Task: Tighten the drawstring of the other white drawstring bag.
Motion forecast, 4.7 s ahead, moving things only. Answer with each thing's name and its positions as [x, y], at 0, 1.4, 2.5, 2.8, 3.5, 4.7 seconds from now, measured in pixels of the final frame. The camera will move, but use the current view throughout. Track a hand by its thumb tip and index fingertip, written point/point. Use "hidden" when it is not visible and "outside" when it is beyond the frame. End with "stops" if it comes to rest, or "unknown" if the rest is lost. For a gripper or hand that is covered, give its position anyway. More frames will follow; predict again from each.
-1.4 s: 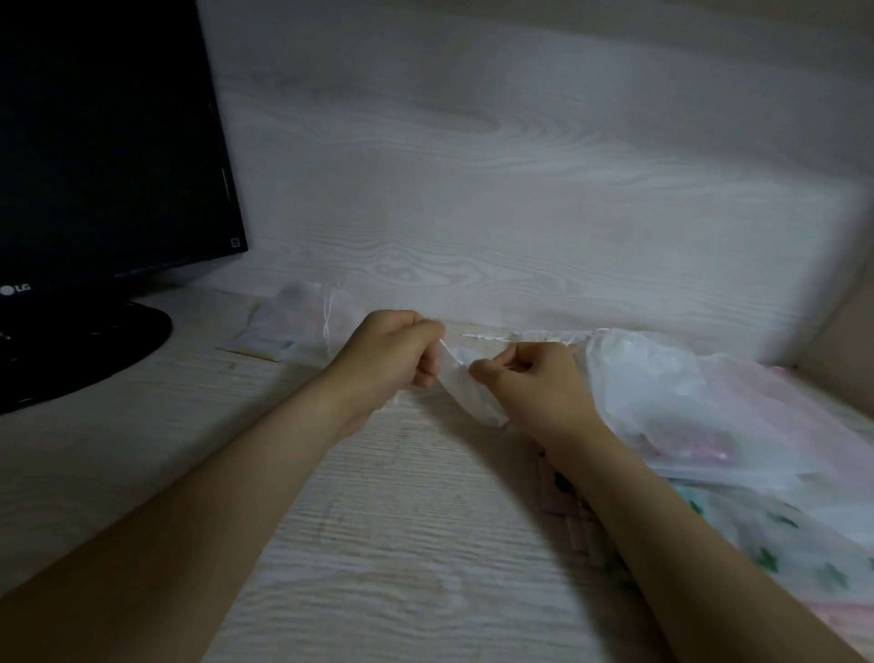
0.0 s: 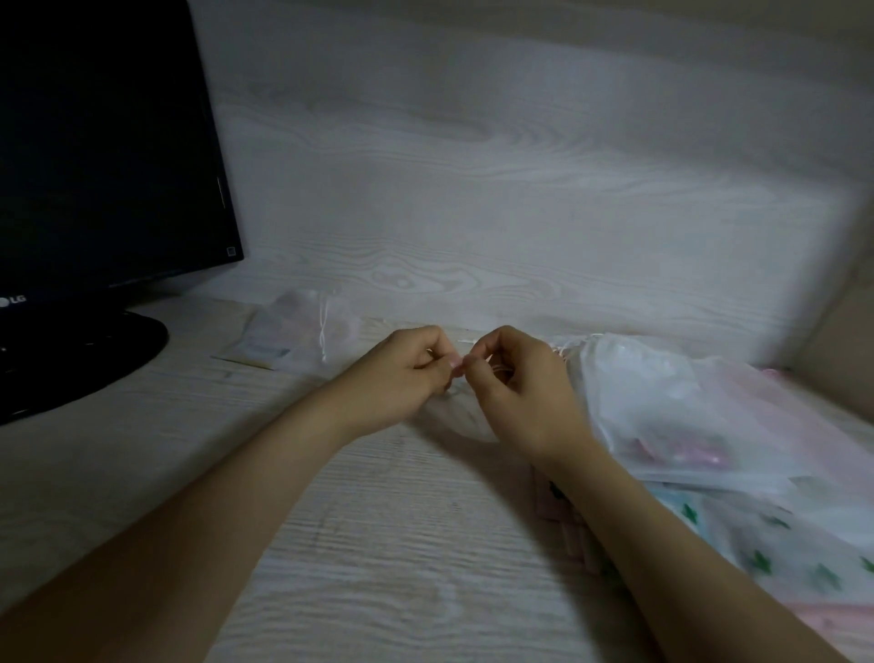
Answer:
left hand: [455, 358]/[455, 376] [457, 361]/[452, 388] [467, 391]/[445, 351] [458, 382]/[445, 357] [453, 368]/[464, 362] [467, 369]/[454, 390]
right hand: [471, 356]/[473, 368] [459, 369]/[461, 374] [471, 376]/[459, 383] [466, 375]/[455, 378] [473, 377]/[459, 383] [479, 368]/[469, 377]

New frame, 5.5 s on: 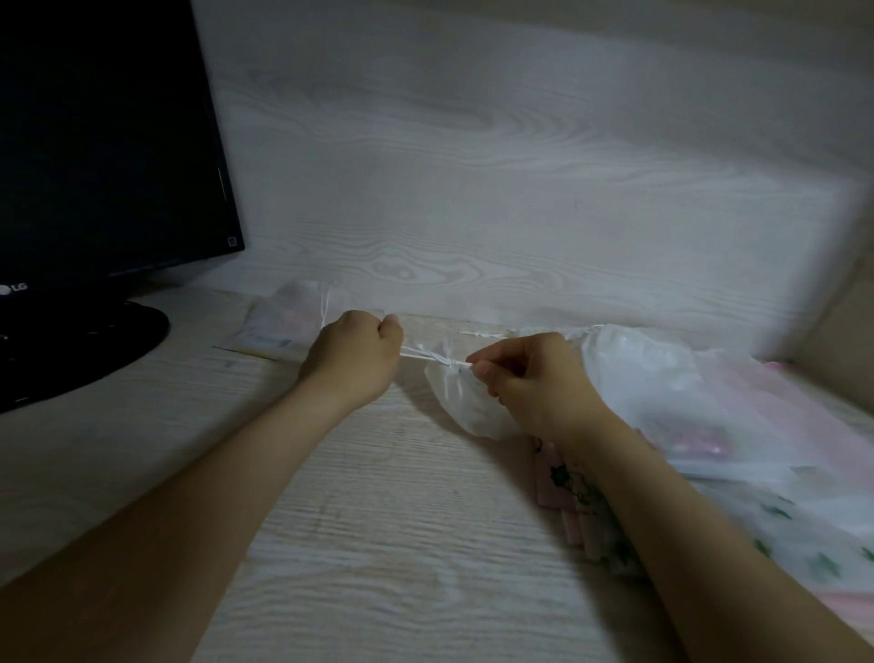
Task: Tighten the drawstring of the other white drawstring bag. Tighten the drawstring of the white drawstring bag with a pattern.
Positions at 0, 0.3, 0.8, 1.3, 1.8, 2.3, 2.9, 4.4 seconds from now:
white drawstring bag with green packet: [472, 398] [469, 395] [466, 361] [394, 316] [317, 322] [296, 323] stops
white drawstring bag with pink item: [672, 402] [672, 402] [672, 402] [672, 402] [672, 402] [672, 402] [657, 403] [450, 345]
left hand: [386, 311]/[373, 362] [384, 313]/[368, 361] [432, 346]/[447, 336] [343, 271]/[339, 277] [276, 329]/[290, 303] [371, 355]/[372, 364] [468, 395]/[473, 384] [391, 353]/[418, 321]
right hand: [483, 363]/[472, 366] [492, 371]/[484, 375] [503, 312]/[492, 325] [445, 315]/[424, 293] [356, 356]/[357, 306] [396, 323]/[385, 303] [553, 399]/[588, 349] [490, 360]/[468, 325]

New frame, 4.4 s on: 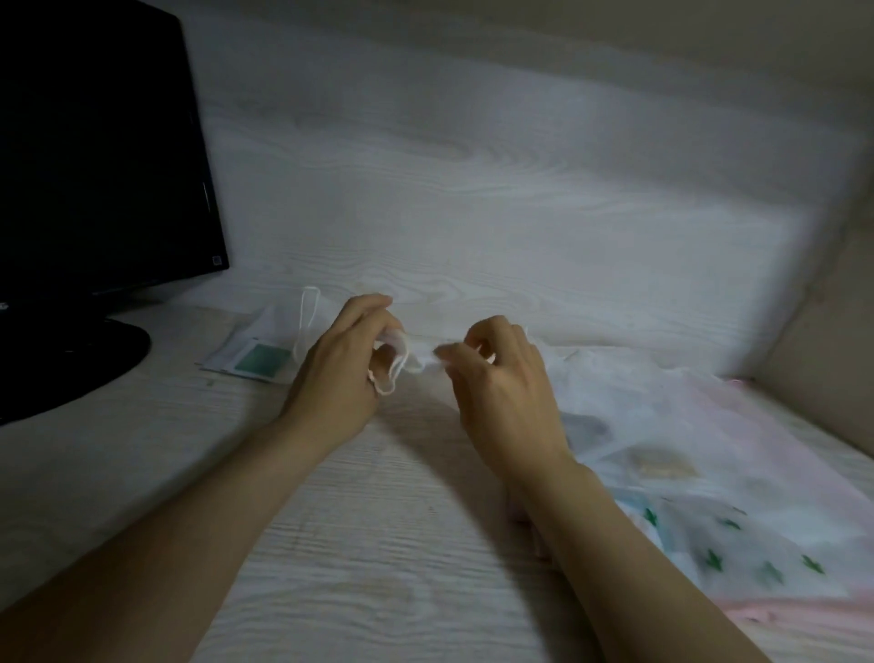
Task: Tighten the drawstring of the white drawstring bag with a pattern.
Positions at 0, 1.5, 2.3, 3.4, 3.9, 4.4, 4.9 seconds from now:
white drawstring bag with pink item: [429, 365] [421, 372] [421, 378] [430, 397] [434, 402] [432, 423] [446, 433]
left hand: [372, 372]/[398, 341] [380, 362]/[373, 370] [352, 339]/[332, 388] [379, 383]/[355, 400] [384, 372]/[403, 381] [436, 396]/[428, 347] [454, 428]/[451, 323]
right hand: [466, 379]/[446, 346] [486, 385]/[466, 366] [483, 364]/[478, 381] [538, 324]/[513, 340] [468, 412]/[456, 386] [438, 434]/[466, 450] [423, 372]/[456, 428]

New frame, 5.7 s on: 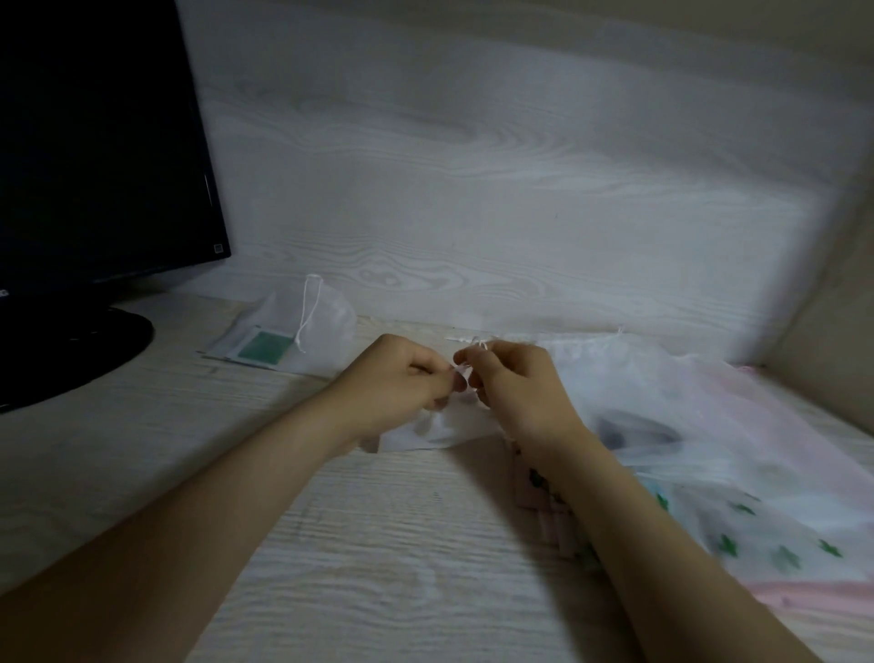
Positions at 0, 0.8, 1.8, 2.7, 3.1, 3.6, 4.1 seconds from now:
white drawstring bag with pink item: [448, 417] [441, 436] [426, 422] [456, 409] [450, 391] [435, 388] [456, 381]
left hand: [456, 380]/[463, 388] [475, 397]/[472, 431] [431, 386]/[439, 395] [465, 380]/[460, 376] [429, 339]/[417, 364] [369, 305]/[374, 314] [448, 370]/[425, 355]
right hand: [473, 352]/[459, 376] [490, 339]/[482, 317] [425, 386]/[417, 385] [468, 375]/[455, 385] [475, 356]/[463, 373] [460, 369]/[455, 382] [482, 355]/[478, 370]

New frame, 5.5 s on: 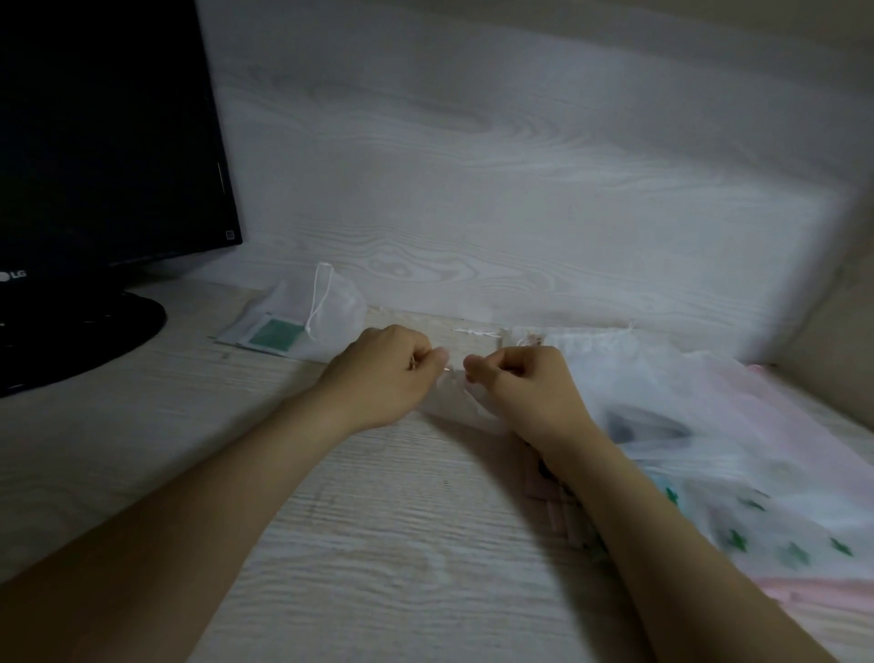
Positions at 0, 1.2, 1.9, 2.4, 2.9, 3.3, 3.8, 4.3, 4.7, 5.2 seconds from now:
left hand: [446, 348]/[409, 381] [444, 330]/[440, 356] [458, 370]/[456, 383] [452, 392]/[461, 401] [455, 375]/[461, 384] [447, 363]/[455, 373] [450, 358]/[460, 369] [458, 357]/[468, 366] [459, 394]/[476, 388] [458, 373]/[451, 359]
right hand: [469, 358]/[470, 385] [455, 351]/[457, 374] [481, 357]/[475, 367] [467, 353]/[468, 390] [523, 304]/[507, 326] [475, 345]/[470, 325] [460, 367]/[455, 363] [450, 375]/[456, 366] [472, 380]/[465, 384] [463, 364]/[464, 380]

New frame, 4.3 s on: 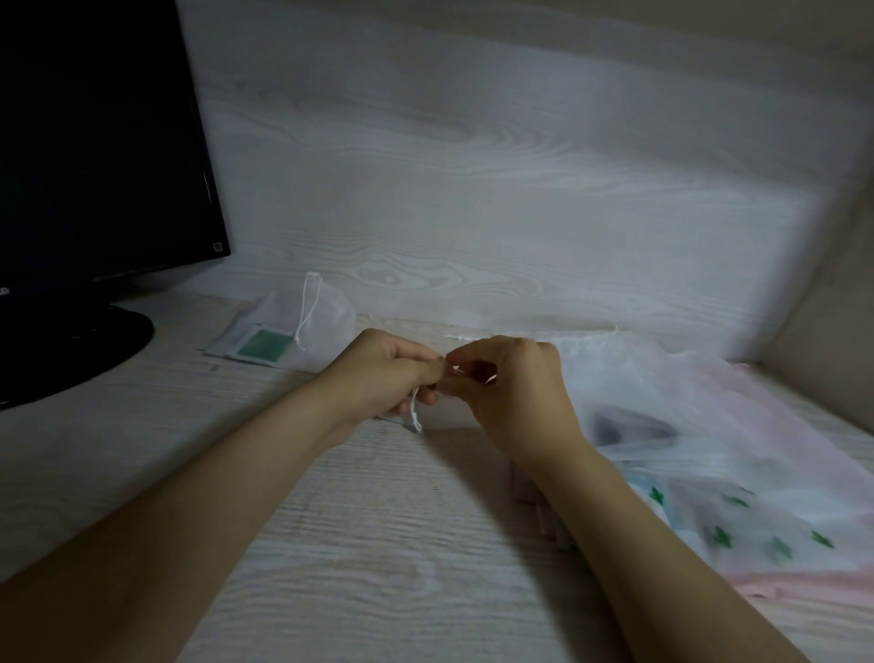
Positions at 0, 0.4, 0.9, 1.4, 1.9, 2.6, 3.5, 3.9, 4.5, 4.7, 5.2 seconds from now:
white drawstring bag with pink item: [441, 410] [445, 416] [445, 406] [445, 411] [444, 402] [451, 414] [439, 407] [440, 401] [414, 356] [384, 342] [300, 332]
left hand: [446, 364]/[456, 372] [448, 399]/[464, 393] [446, 379]/[439, 365] [434, 371]/[448, 368] [430, 337]/[432, 356] [451, 379]/[440, 385] [369, 323]/[346, 366] [366, 322]/[347, 365] [382, 319]/[385, 338] [349, 297]/[345, 316] [265, 311]/[247, 285]
right hand: [439, 381]/[444, 372] [461, 385]/[454, 390] [452, 370]/[453, 386] [456, 385]/[445, 381] [466, 369]/[457, 374] [459, 377]/[453, 382] [497, 394]/[496, 408] [490, 374]/[483, 377] [466, 297]/[471, 279] [413, 331]/[422, 293] [346, 378]/[348, 352]

